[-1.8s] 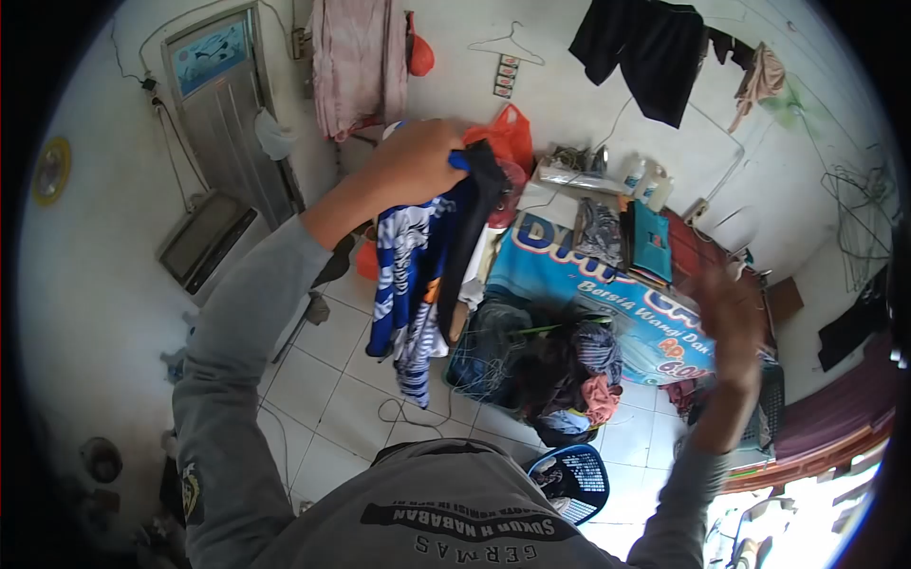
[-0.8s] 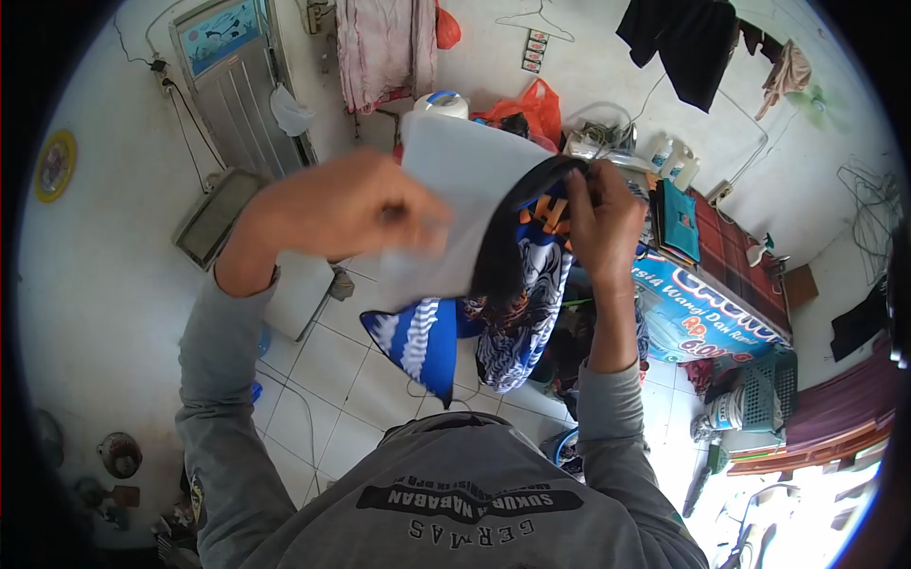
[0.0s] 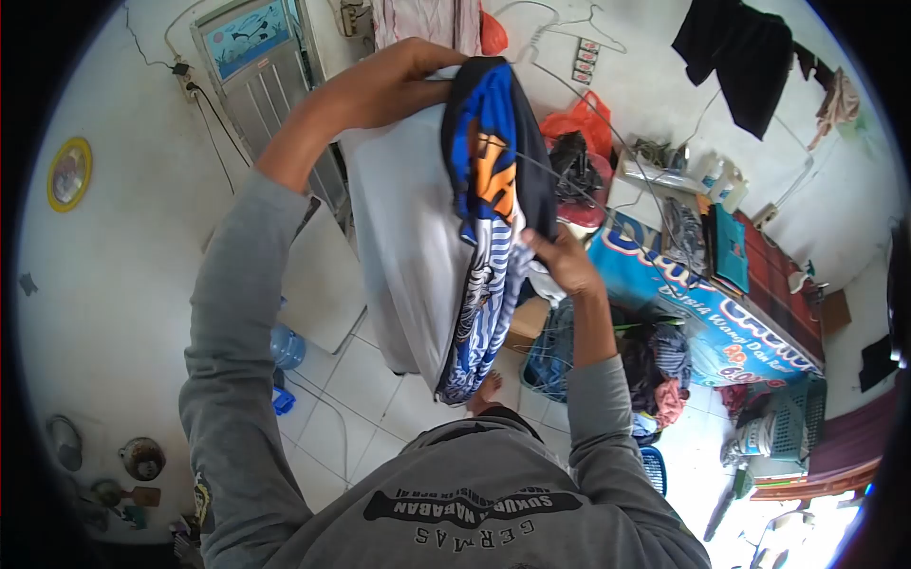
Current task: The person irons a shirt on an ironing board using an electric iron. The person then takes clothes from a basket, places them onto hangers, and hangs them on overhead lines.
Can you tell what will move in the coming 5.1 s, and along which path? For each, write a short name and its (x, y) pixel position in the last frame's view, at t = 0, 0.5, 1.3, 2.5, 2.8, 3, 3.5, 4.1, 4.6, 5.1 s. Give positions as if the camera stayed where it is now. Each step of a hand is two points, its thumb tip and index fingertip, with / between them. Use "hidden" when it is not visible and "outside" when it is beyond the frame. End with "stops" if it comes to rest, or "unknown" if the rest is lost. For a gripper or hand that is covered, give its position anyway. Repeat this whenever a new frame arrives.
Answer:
blue and white printed jacket: (448, 228) (479, 175) (548, 66) (656, 26) (677, 21) (677, 46) (657, 87) stops
thin wire hanger: (572, 114) (490, 51) outside outside outside outside hidden hidden hidden hidden
left hand: (456, 95)/(480, 78) (442, 76)/(451, 60) outside unknown
right hand: (524, 234)/(518, 230) (582, 47)/(573, 54) outside unknown

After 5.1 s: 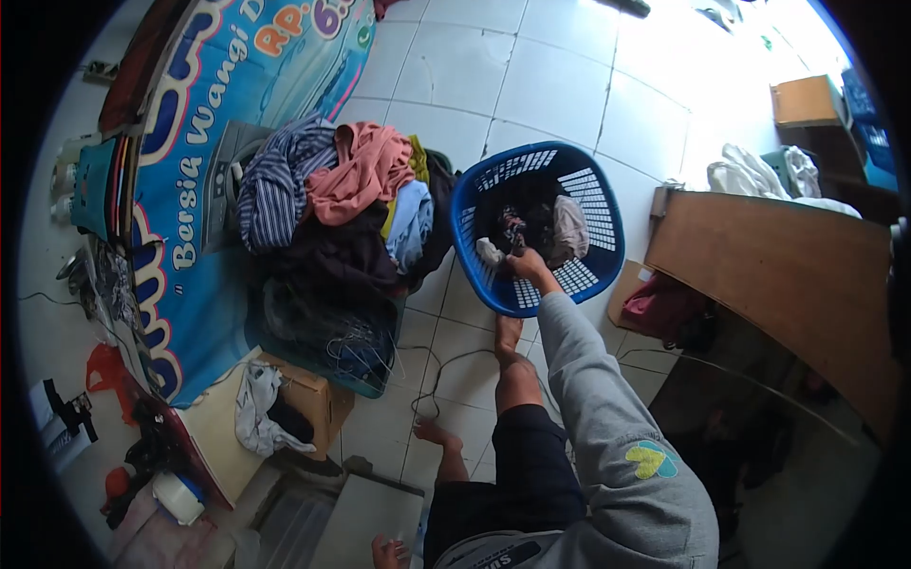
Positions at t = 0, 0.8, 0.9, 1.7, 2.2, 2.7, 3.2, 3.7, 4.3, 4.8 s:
black dress with floral sleeves: (515, 230) (584, 524) outside hidden hidden hidden hidden hidden hidden hidden
small cream cloth: (488, 252) outside hidden (604, 290) stops
left hand: (398, 544)/(393, 541) (355, 527)/(343, 509) (343, 533)/(333, 515) outside unknown

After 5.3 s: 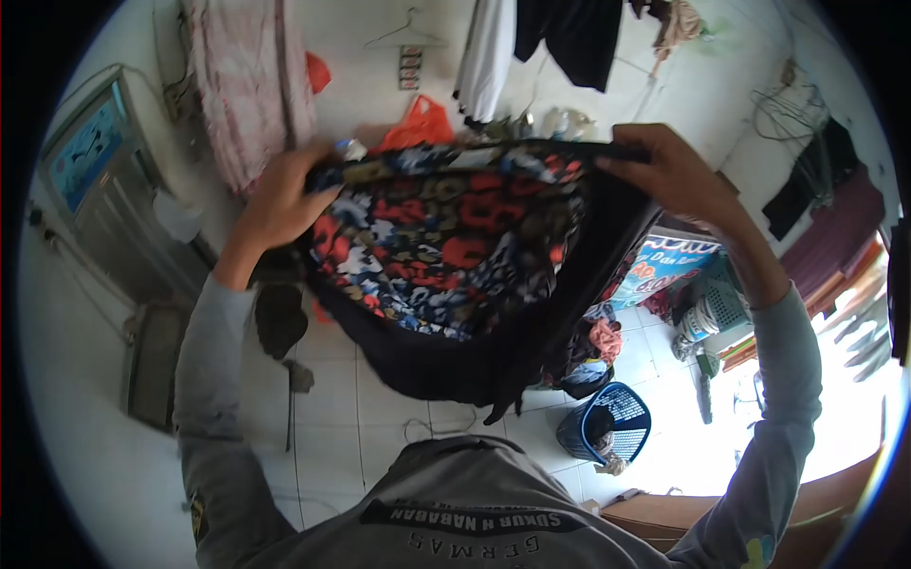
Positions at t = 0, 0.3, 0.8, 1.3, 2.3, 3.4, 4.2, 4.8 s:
black dress with floral sleeves: (463, 263) (499, 256) (567, 212) (534, 192) (421, 283) (196, 305) (219, 176) (223, 138)
thin wire hanger: hidden hidden hidden (810, 140) hidden (251, 215) (213, 174) (224, 135)
left hand: (334, 189)/(339, 160) (315, 192)/(314, 160) (457, 180)/(450, 142) (418, 165)/(402, 141) (422, 195)/(412, 203) (186, 286)/(181, 278) (164, 203)/(170, 190) (186, 174)/(191, 164)
right hand: (600, 166)/(613, 163) (628, 227)/(634, 212) (805, 92)/(816, 99) (811, 102)/(813, 107) (488, 178)/(487, 209) (252, 200)/(276, 207) (288, 151)/(292, 162) (271, 89)/(277, 100)

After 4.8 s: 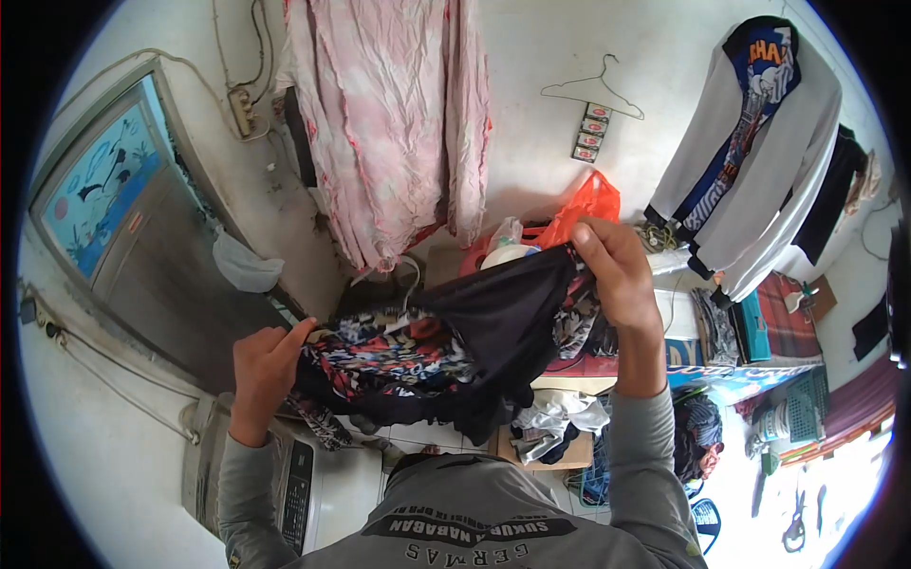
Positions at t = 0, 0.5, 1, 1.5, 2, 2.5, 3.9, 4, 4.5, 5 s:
black dress with floral sleeves: (441, 356) (420, 290) (515, 141) (557, 80) (543, 172) (529, 249) (509, 167) stops
thin wire hanger: (408, 299) (289, 157) outside hidden hidden hidden hidden hidden hidden hidden
pink dress with red trim: (387, 125) (387, 125) (387, 125) (351, 47) (424, 155) (496, 272) (496, 272) (496, 272) hidden hidden
left hand: (289, 342)/(300, 320) (272, 228)/(280, 209) outside (285, 48)/(284, 50) unknown
right hand: (573, 230)/(573, 257) (539, 212)/(544, 204) outside unknown

